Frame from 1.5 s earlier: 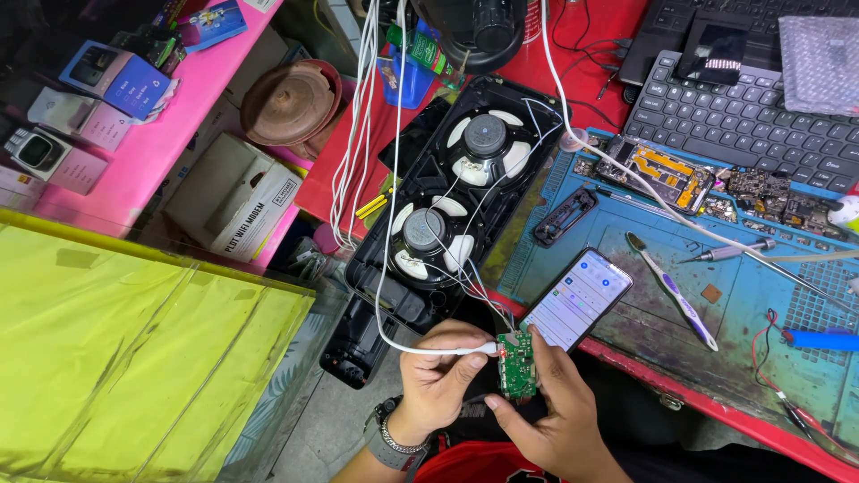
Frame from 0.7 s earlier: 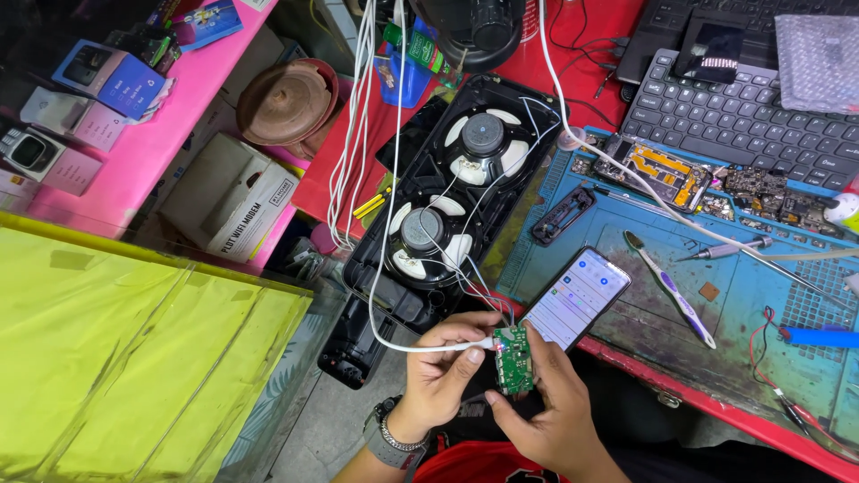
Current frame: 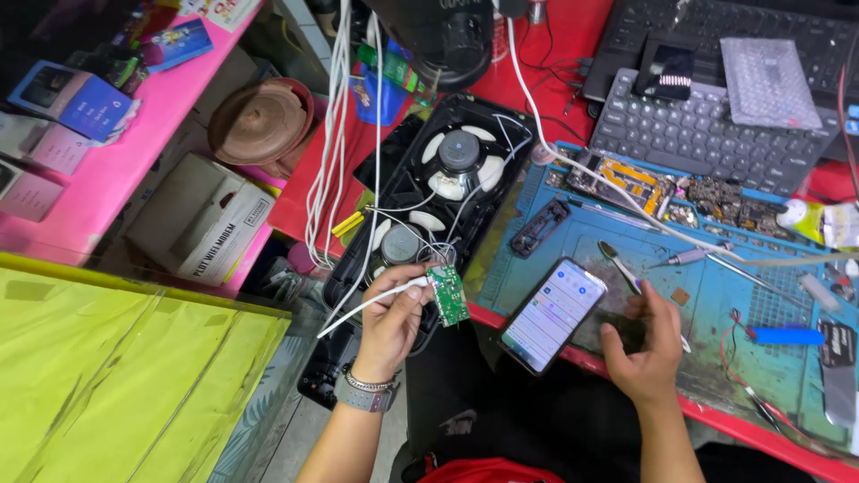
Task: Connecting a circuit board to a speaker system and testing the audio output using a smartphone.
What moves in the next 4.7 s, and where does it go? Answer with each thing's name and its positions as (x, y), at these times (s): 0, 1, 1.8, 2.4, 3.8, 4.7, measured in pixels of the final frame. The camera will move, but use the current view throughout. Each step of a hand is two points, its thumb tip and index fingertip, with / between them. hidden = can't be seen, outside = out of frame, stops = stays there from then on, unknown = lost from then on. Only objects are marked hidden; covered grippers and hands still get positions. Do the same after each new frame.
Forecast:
small green circuit board: (448, 294) (436, 279) (421, 261) (425, 254) (420, 242) (424, 255)
white USB cable: (376, 201) (376, 191) (373, 182) (371, 182) (376, 185) (378, 191)
left hand: (419, 290)/(421, 269) (412, 273)/(413, 257) (397, 248)/(400, 233) (398, 247)/(401, 237) (426, 278)/(378, 250) (413, 254)/(394, 249)
right hand: (611, 324)/(643, 284) (582, 327)/(603, 287) (553, 321)/(569, 276) (559, 322)/(579, 277) stops

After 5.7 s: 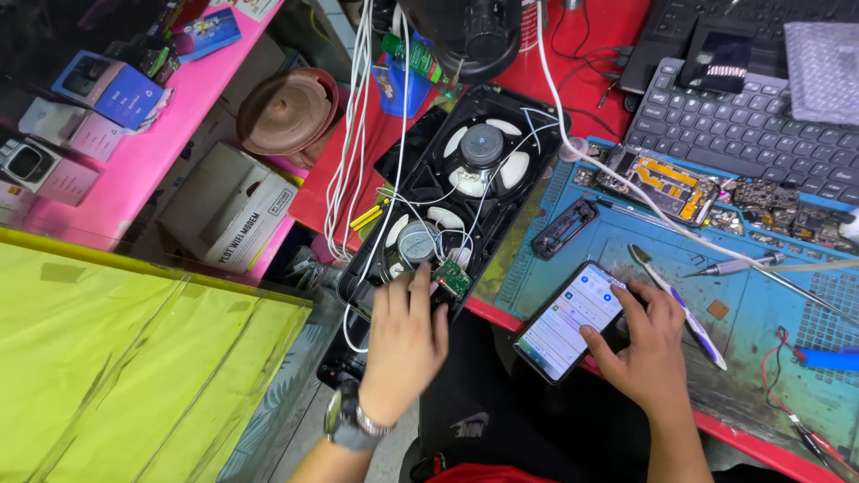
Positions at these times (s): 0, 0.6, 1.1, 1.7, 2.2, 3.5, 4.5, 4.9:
small green circuit board: (452, 279) (436, 263) (429, 268) (427, 270) (431, 271) (427, 270) (405, 254) (407, 256)
white USB cable: (393, 201) (393, 187) (391, 189) (390, 193) (392, 190) stops
left hand: (442, 306)/(426, 266) (447, 303)/(410, 246) (431, 298)/(402, 250) (432, 305)/(403, 249) (434, 305)/(403, 252) (432, 304)/(399, 253) (412, 289)/(372, 241) (414, 290)/(375, 241)
right hand: (586, 333)/(611, 290) (589, 330)/(618, 286) (589, 330)/(618, 288) (589, 330)/(618, 288) (589, 330)/(619, 288) (626, 333)/(631, 290) stops

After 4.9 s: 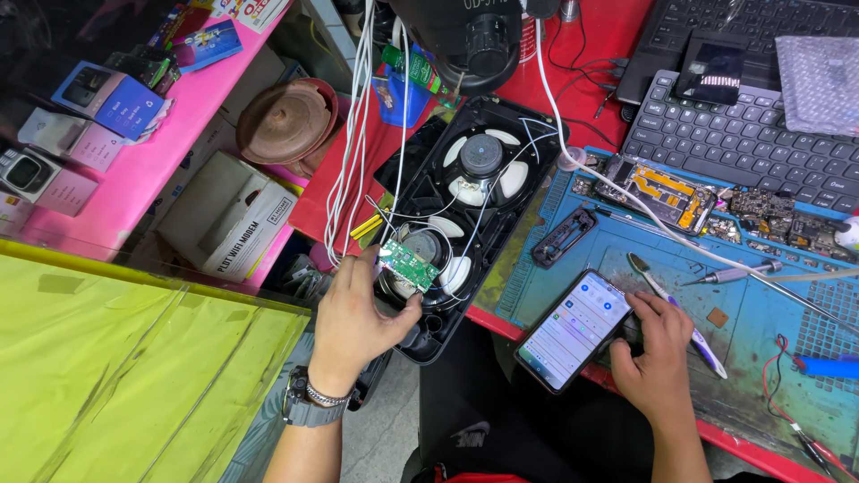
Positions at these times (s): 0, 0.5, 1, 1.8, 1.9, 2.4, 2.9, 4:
small green circuit board: (408, 266) (410, 267) (409, 268) (409, 269) (409, 268) (412, 270) (413, 273) (390, 263)
left hand: (415, 300)/(376, 251) (417, 300)/(378, 252) (416, 302)/(378, 252) (416, 303)/(378, 255) (416, 303)/(377, 255) (419, 305)/(380, 251) (429, 306)/(382, 254) (409, 297)/(394, 295)

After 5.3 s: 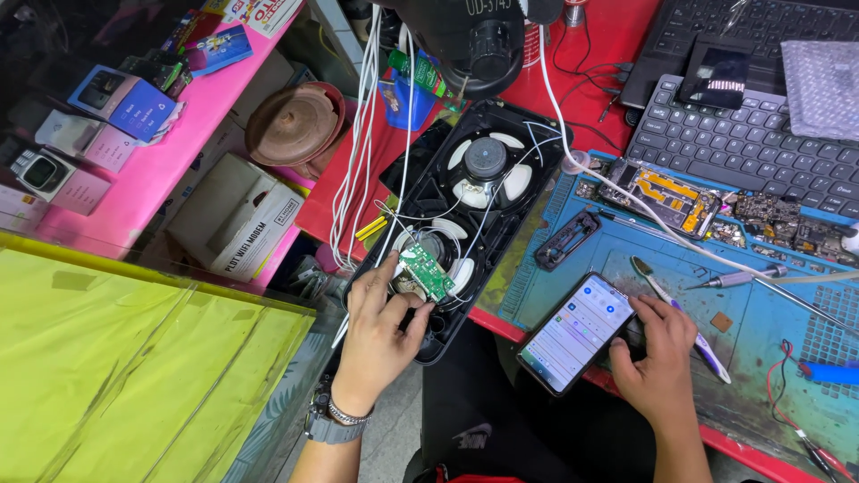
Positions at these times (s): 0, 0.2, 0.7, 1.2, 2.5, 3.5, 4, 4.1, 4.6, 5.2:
right hand: (620, 342)/(633, 302) (619, 342)/(632, 301) (619, 342)/(632, 301) (619, 342)/(632, 303) (621, 342)/(632, 303) (622, 342)/(633, 303) (622, 342)/(633, 303) (621, 343)/(633, 302) (623, 343)/(635, 303) (598, 346)/(613, 302)

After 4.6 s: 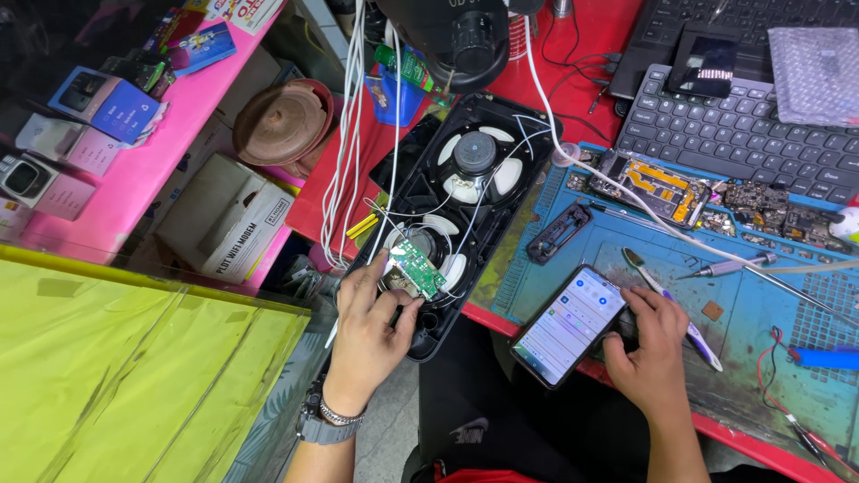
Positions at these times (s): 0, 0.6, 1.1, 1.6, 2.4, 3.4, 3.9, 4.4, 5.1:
right hand: (615, 334)/(626, 294) (590, 338)/(604, 293) (580, 338)/(610, 287) (572, 337)/(590, 292) (572, 337)/(589, 291) (610, 335)/(630, 292) (594, 350)/(597, 313) (595, 352)/(597, 316) (588, 357)/(583, 324)

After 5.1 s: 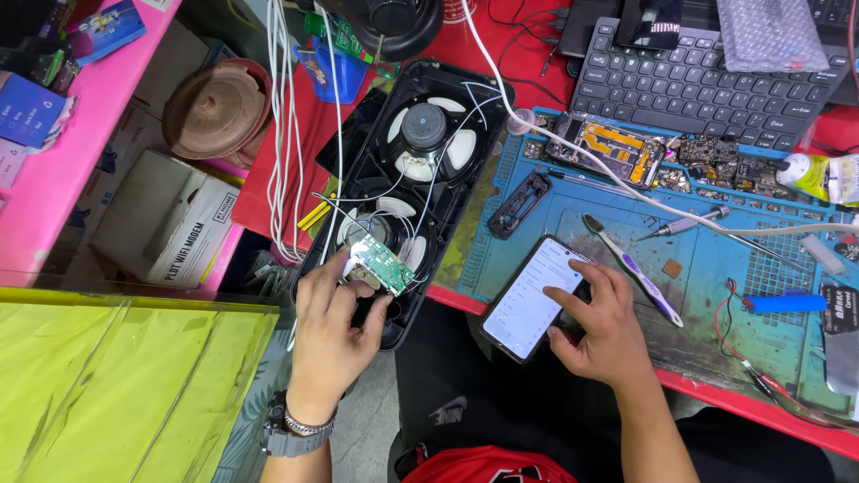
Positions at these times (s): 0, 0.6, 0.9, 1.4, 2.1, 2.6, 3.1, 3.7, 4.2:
right hand: (553, 327)/(547, 294) (552, 327)/(549, 294) (559, 321)/(563, 283) (564, 318)/(578, 271) (597, 305)/(610, 261) (597, 304)/(606, 264) (590, 308)/(601, 265) (519, 363)/(572, 302) (543, 362)/(587, 305)

